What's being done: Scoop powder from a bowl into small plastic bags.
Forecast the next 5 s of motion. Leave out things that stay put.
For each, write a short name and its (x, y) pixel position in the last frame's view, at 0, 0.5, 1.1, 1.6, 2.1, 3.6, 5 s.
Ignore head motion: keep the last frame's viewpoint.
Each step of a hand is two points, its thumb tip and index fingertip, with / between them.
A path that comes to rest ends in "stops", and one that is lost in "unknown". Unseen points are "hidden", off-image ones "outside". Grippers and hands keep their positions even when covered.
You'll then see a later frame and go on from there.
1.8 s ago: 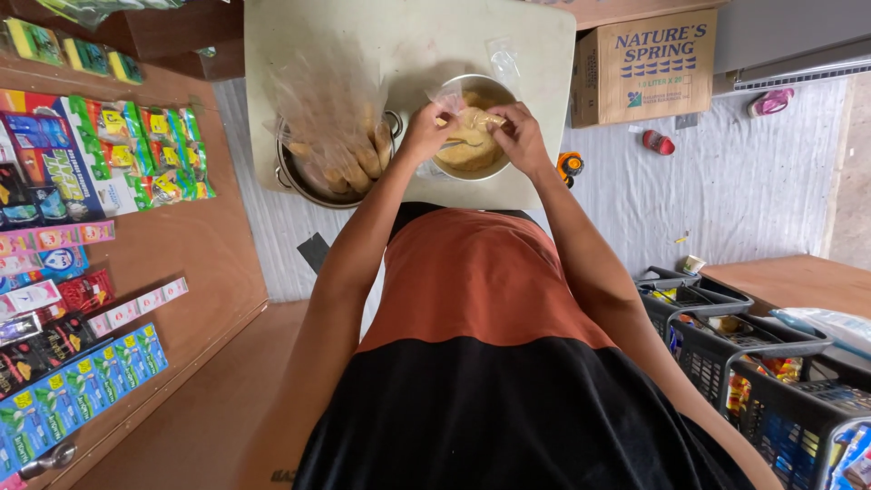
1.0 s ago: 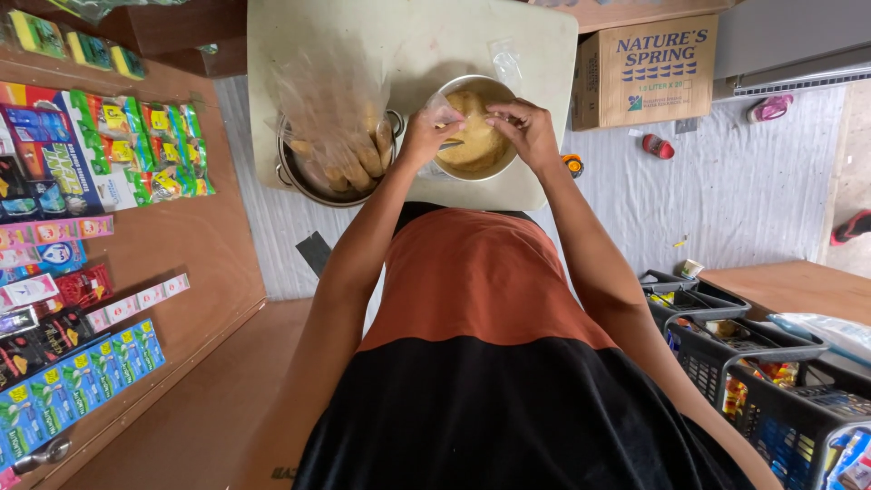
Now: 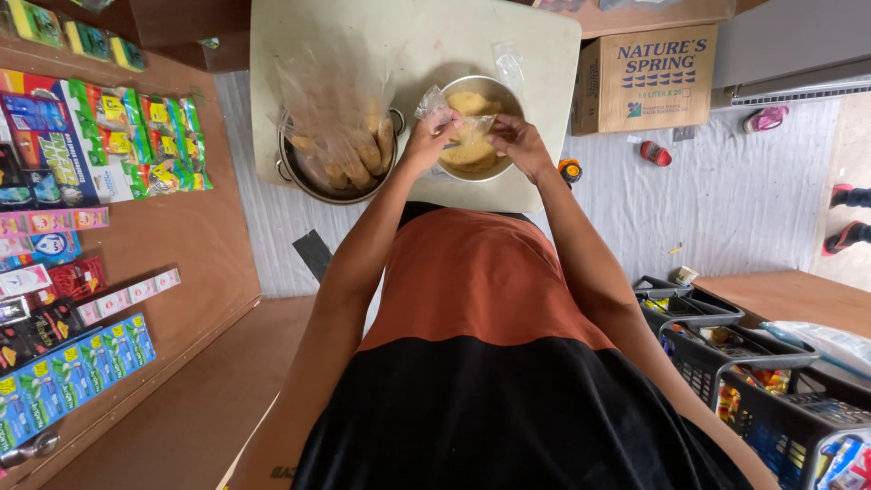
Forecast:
small clear plastic bag: (457, 120) (455, 127) (472, 128) (473, 131) (471, 131) (467, 131) (422, 166)
left hand: (461, 123)/(462, 122) (469, 145)/(464, 116) (465, 137)/(462, 131) (468, 136)/(468, 131) (470, 139)/(466, 130) (463, 126)/(466, 110) (423, 164)/(416, 157)
right hand: (489, 138)/(495, 116) (488, 128)/(488, 121) (497, 128)/(494, 118) (489, 136)/(495, 128) (485, 143)/(481, 127) (481, 134)/(488, 134) (470, 152)/(460, 143)

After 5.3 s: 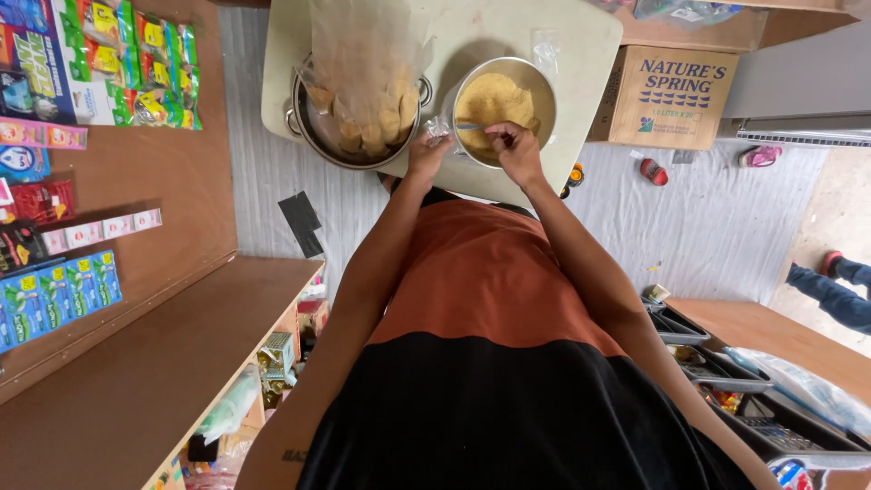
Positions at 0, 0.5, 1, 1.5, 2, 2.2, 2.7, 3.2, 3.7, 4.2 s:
small clear plastic bag: (437, 129) (430, 118) (431, 134) (449, 145) (462, 142) (463, 143) (463, 134) (460, 114) stops
metal spoon: (474, 127) (462, 124) (488, 118) (496, 143) (492, 167) (489, 168) (481, 160) stops
left hand: (452, 137)/(447, 133) (437, 141)/(428, 128) (443, 154)/(429, 157) (459, 164)/(449, 158) (467, 166)/(461, 156) (469, 164)/(462, 155) (459, 155)/(454, 153) (473, 127)/(486, 124) (461, 91)/(460, 80) (460, 118)/(460, 94)
right hand: (495, 138)/(488, 131) (471, 135)/(459, 119) (486, 118)/(489, 112) (524, 152)/(517, 154) (511, 175)/(504, 176) (503, 168)/(497, 172) (494, 177)/(500, 172) (479, 142)/(477, 108) (523, 106)/(504, 71) (459, 138)/(475, 106)

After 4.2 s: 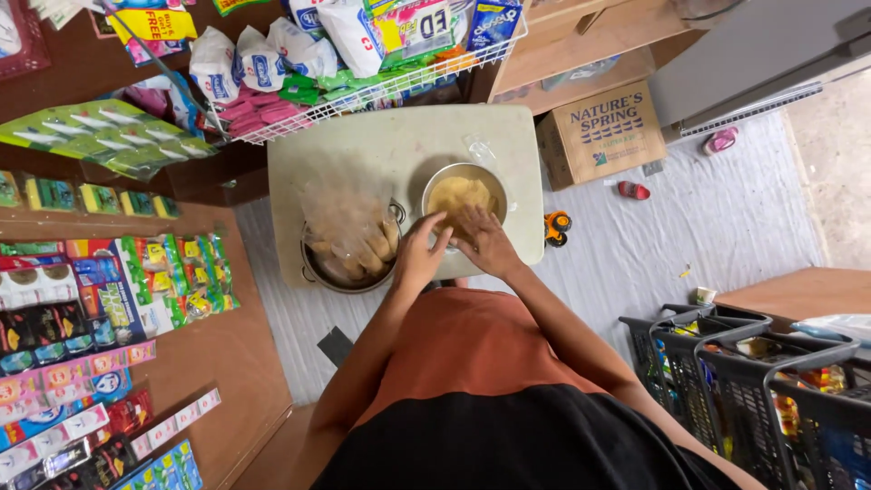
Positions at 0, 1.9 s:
right hand: (454, 243)/(458, 213) (446, 258)/(444, 235)

